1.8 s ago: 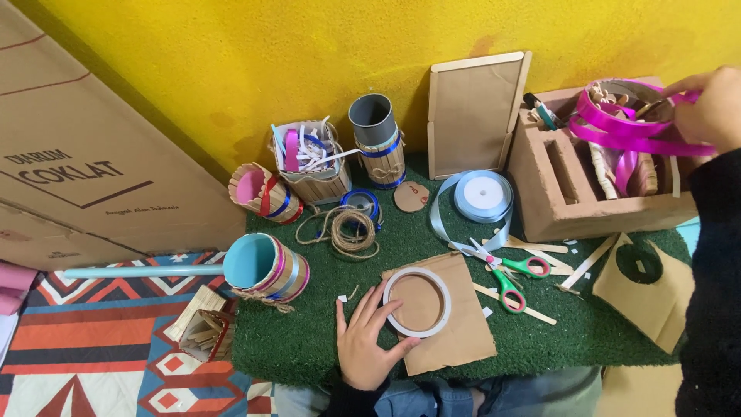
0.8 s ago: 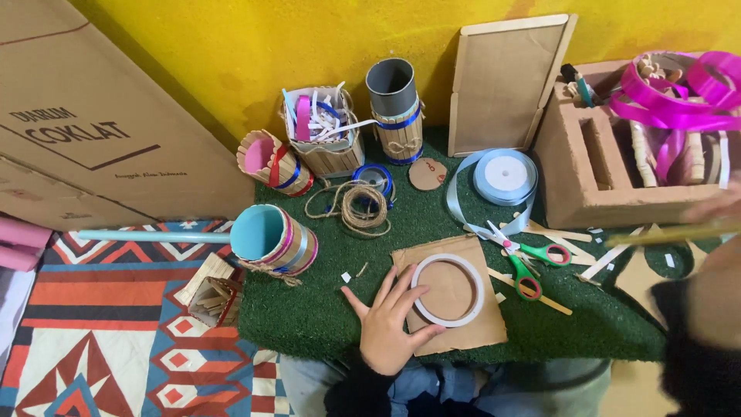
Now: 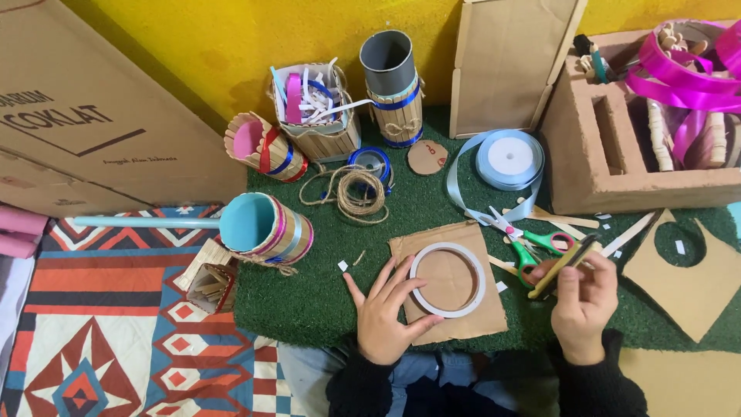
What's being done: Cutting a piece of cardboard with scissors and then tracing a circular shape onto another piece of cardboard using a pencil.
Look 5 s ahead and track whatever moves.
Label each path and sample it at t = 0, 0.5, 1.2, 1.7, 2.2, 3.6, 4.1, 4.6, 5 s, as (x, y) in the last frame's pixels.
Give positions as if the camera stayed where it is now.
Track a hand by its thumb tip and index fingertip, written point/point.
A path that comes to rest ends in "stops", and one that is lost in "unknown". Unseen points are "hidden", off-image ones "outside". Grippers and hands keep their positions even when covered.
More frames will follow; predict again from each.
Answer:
yellow and black pencil-like tool: (564, 265) (592, 240) (550, 232) (546, 232) (536, 232) (529, 241) (542, 236) stops
right hand: (567, 270)/(571, 252) (575, 267)/(580, 234) (549, 271)/(554, 221) (548, 273)/(545, 225) (545, 268)/(544, 228) (544, 271)/(540, 240) (554, 269)/(542, 235) (555, 268)/(545, 240) (558, 268)/(550, 233)

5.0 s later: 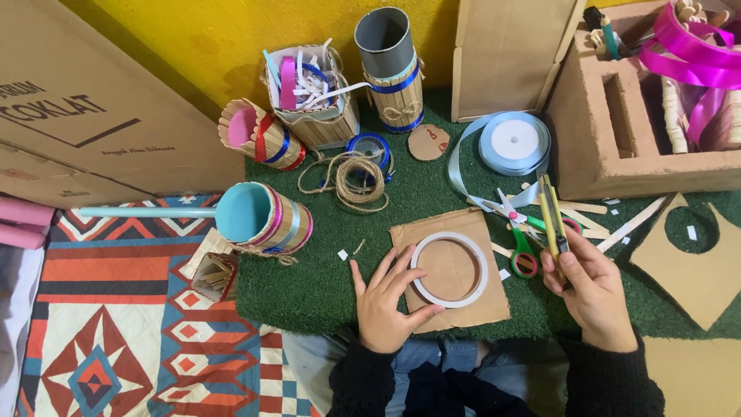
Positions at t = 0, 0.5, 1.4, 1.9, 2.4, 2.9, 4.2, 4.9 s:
yellow and black pencil-like tool: (552, 221) (549, 224) (544, 225) (541, 226) (538, 228) (542, 241) (467, 243) (466, 246)
left hand: (445, 306)/(426, 278) (445, 307)/(427, 280) (443, 304)/(425, 279) (443, 303)/(427, 278) (444, 304)/(427, 278) (445, 305)/(427, 276) (459, 310)/(431, 243) (461, 311)/(430, 244)
right hand: (564, 256)/(556, 220) (562, 258)/(554, 225) (559, 259)/(550, 228) (556, 257)/(545, 227) (555, 257)/(547, 229) (552, 263)/(542, 246) (501, 249)/(479, 235) (504, 253)/(479, 234)

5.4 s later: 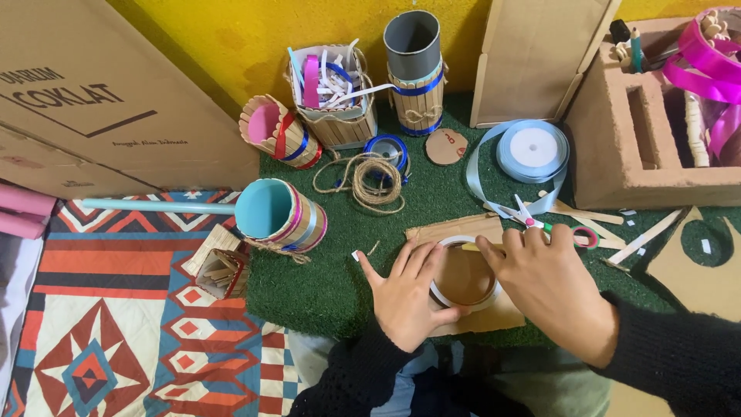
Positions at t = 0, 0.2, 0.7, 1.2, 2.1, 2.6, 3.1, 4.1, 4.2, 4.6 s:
yellow and black pencil-like tool: (477, 247) (476, 248) (478, 248) (488, 248) (481, 250) (495, 252) (560, 245) (567, 243) (571, 242) (575, 238)
right hand: (515, 257)/(482, 233) (510, 254)/(495, 243) (512, 255)/(493, 237) (526, 254)/(505, 241) (514, 259)/(491, 240) (532, 268)/(505, 241) (566, 263)/(551, 250) (574, 260)/(559, 235) (575, 261)/(564, 231) (583, 263)/(580, 219)

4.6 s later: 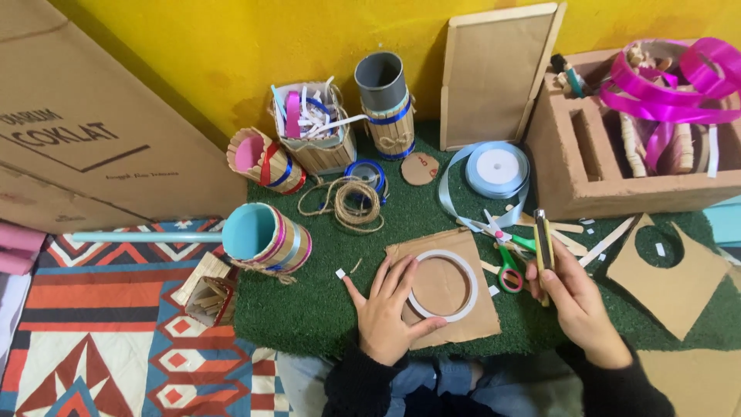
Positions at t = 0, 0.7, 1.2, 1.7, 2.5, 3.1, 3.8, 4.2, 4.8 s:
yellow and black pencil-like tool: (543, 250) (617, 30) (580, 78) stops
white tape roll: (441, 285) (441, 285) (441, 285) (446, 285) (546, 271) (450, 229) stops
square cardboard piece: (442, 287) (442, 287) (442, 287) (442, 287) (442, 287) (415, 304) (405, 277) (400, 260) (394, 262)
green-handled scissors: (511, 246) (511, 246) (511, 246) (511, 246) (511, 246) (511, 246) (511, 250) (511, 247) (541, 280)
left hand: (448, 321)/(420, 261) (452, 318)/(423, 260) (453, 328)/(421, 262) (442, 317)/(419, 275) (426, 292)/(393, 251) (366, 315)/(361, 294) (401, 310)/(371, 276) (398, 291)/(365, 262) (374, 290)/(365, 266)
right hand: (550, 273)/(545, 232) (611, 48)/(617, 42) (594, 85)/(607, 61) (468, 283)/(472, 257) (571, 256)/(565, 238) (480, 263)/(482, 228) (516, 271)/(514, 253) (518, 274)/(526, 251) (535, 314)/(534, 275)

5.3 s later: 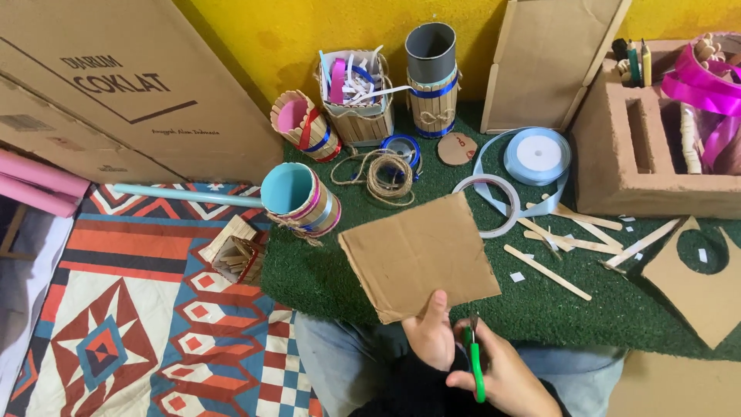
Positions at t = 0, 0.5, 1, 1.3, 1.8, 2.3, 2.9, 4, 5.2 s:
square cardboard piece: (419, 257) (441, 260) (452, 264) (447, 269) (449, 270) (443, 272) (445, 277) (449, 284) (447, 285)
green-handled scissors: (475, 353) (492, 336) (485, 349) (483, 348) (483, 347) (483, 338) (484, 336) (484, 341) (485, 342)
left hand: (436, 292)/(407, 269) (419, 308)/(416, 279) (449, 309)/(449, 307) (448, 311)/(441, 298) (453, 311)/(445, 299) (444, 311)/(430, 283) (443, 311)/(425, 280) (448, 315)/(429, 286) (448, 316)/(429, 288)
right hand: (448, 383)/(455, 336) (467, 361)/(472, 334) (470, 379)/(454, 333) (459, 377)/(464, 341) (458, 374)/(467, 337) (456, 366)/(468, 344) (456, 367)/(466, 345) (460, 373)/(458, 333) (462, 377)/(466, 354)

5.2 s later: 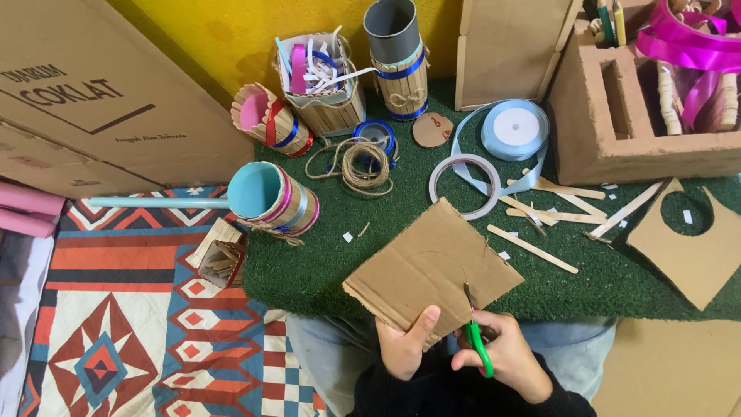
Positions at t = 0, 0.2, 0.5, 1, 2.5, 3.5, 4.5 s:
square cardboard piece: (433, 275) (433, 275) (438, 276) (442, 278) (440, 281) (449, 283) (450, 285)
left hand: (435, 307)/(415, 280) (437, 309)/(413, 278) (441, 310)/(418, 279) (443, 312)/(422, 283) (442, 313)/(423, 286) (450, 316)/(422, 282) (450, 319)/(425, 285)
right hand: (455, 366)/(459, 341) (458, 366)/(465, 344) (459, 363)/(457, 334) (458, 366)/(455, 322) (453, 357)/(451, 323) (463, 358)/(457, 301) (463, 360)/(458, 302)

